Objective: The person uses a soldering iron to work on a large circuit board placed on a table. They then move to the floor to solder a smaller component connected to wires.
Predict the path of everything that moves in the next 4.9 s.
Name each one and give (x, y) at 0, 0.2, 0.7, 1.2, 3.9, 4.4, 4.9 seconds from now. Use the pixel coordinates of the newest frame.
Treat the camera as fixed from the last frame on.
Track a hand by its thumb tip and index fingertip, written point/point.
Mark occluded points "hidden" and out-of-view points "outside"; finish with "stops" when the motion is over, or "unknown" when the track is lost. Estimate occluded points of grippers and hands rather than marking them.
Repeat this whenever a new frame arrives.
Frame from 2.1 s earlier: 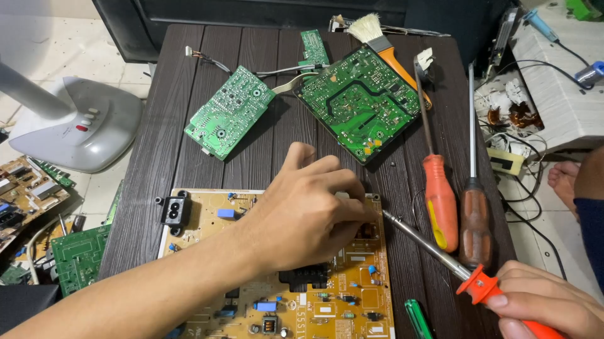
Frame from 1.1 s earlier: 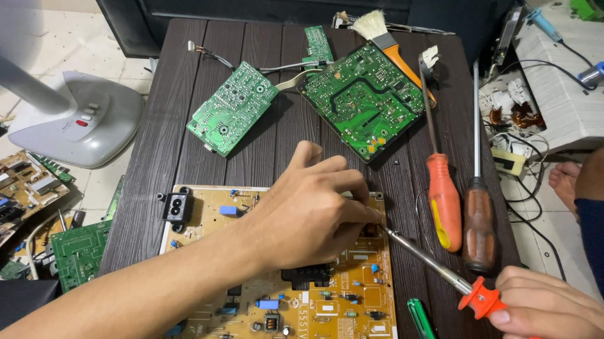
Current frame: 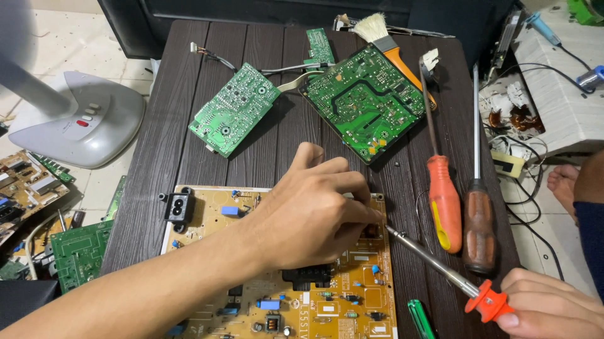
soldering iron with orange-red handle: (483, 299) (481, 298) (485, 299) (488, 300) (563, 218) (561, 212) (589, 226)
right hand: (492, 320)/(509, 325) (492, 321)/(511, 326) (495, 325)/(505, 317) (501, 322)/(511, 324) (494, 248)/(511, 252) (497, 244)/(517, 245) (517, 267)/(532, 267)

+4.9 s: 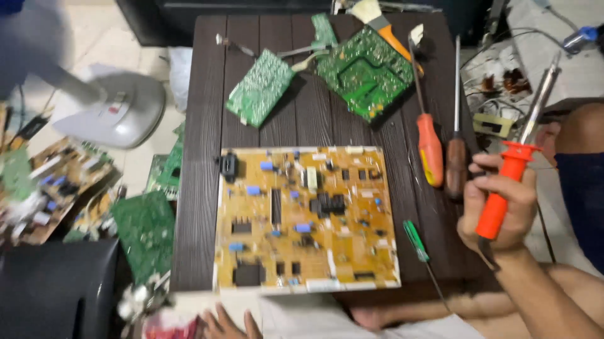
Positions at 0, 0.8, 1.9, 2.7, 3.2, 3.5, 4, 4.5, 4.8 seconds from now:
soldering iron with orange-red handle: (520, 150) (551, 164) (558, 173) outside outside outside (484, 238) (492, 184) (480, 214)
small green-handled screwdriver: (424, 258) (424, 258) (424, 258) (424, 258) (424, 258) (424, 258) (424, 258) (426, 205) (408, 196)
thin solder wire: (413, 175) (413, 175) (413, 175) (415, 194) (417, 207) hidden hidden hidden hidden
left hand: (247, 311)/(217, 305) (365, 285)/(357, 285) (354, 311)/(333, 327) (435, 191)/(436, 190) (452, 192)/(450, 185) (383, 206)/(388, 199) (225, 293)/(231, 282) (220, 269)/(223, 261) (237, 281)/(235, 272)
right hand: (474, 184)/(484, 183) (502, 202)/(503, 193) (502, 213)/(516, 205) (582, 226)/outside (587, 241)/outside (571, 258)/(587, 252) (441, 284)/(456, 259) (430, 216)/(460, 231) (442, 247)/(457, 259)

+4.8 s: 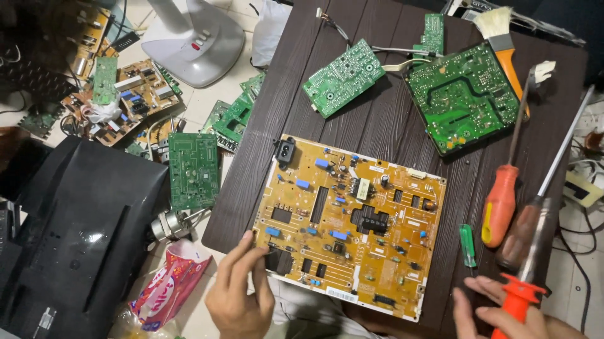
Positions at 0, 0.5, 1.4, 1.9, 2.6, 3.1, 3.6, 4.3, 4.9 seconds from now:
soldering iron with orange-red handle: (522, 286) (461, 280) (451, 275) (436, 290) (419, 280) stops
large yellow-brown circuit board: (350, 224) (360, 219) (358, 213) stops
left hand: (259, 257)/(260, 249) (263, 273)/(270, 267) (299, 199)/(305, 192) (309, 205)/(309, 204) (324, 201)/(317, 200) (328, 202)/(319, 203) (329, 201)/(319, 205) (331, 200)/(320, 212) (331, 199)/(322, 211)
right hand: (464, 299)/(474, 317) (416, 306)/(435, 268) (461, 304)/(446, 288) (441, 321)/(438, 306) (417, 303)/(416, 297) (421, 304)/(421, 300) (419, 309)/(419, 301) stops

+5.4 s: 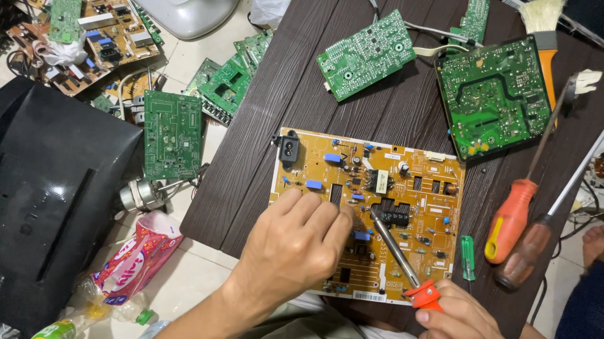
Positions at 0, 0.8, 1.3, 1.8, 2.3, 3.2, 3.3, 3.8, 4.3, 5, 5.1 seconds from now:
left hand: (353, 205)/(332, 235) (355, 203)/(333, 231) (355, 206)/(333, 232) (357, 205)/(336, 226) (353, 206)/(332, 232) (347, 207)/(334, 219) (346, 208)/(335, 219) (349, 210)/(330, 228) stops

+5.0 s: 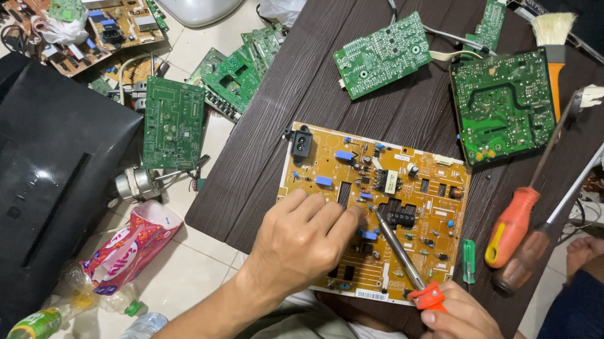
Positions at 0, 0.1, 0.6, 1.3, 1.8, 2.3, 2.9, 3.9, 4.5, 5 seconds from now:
soldering iron with orange-red handle: (426, 294) (429, 296) (426, 293) (426, 292) (426, 293) (427, 293) (430, 292) (435, 293) (438, 291) (441, 294)
left hand: (364, 205)/(343, 224) (364, 204)/(342, 226) (368, 203)/(345, 229) (371, 206)/(351, 232) (366, 207)/(353, 236) (348, 201)/(333, 214) (333, 206)/(331, 205) (329, 206)/(326, 208) (330, 205)/(325, 207) (336, 207)/(331, 207)
right hand: (422, 330)/(428, 315) (425, 329)/(431, 313) (422, 325)/(429, 310) (424, 326)/(428, 311) (421, 328)/(428, 310) (422, 327)/(429, 308) (424, 327)/(434, 308) (428, 328)/(436, 309) (437, 324)/(434, 302) (441, 319)/(434, 307)

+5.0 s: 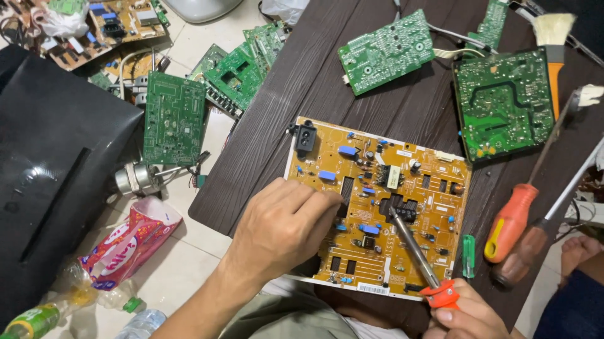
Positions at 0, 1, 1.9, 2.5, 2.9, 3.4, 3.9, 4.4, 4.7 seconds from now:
soldering iron with orange-red handle: (439, 291) (441, 312) (425, 287) stops
left hand: (338, 202)/(334, 202) (334, 219)/(351, 212) (374, 211)/(356, 212) (376, 208)/(362, 211) (371, 204)/(356, 209) stops
right hand: (440, 315)/(432, 303) (435, 335)/(441, 330) (428, 310)/(429, 301) (425, 309)/(424, 303) (415, 316)/(424, 304) (416, 320)/(424, 305) stops

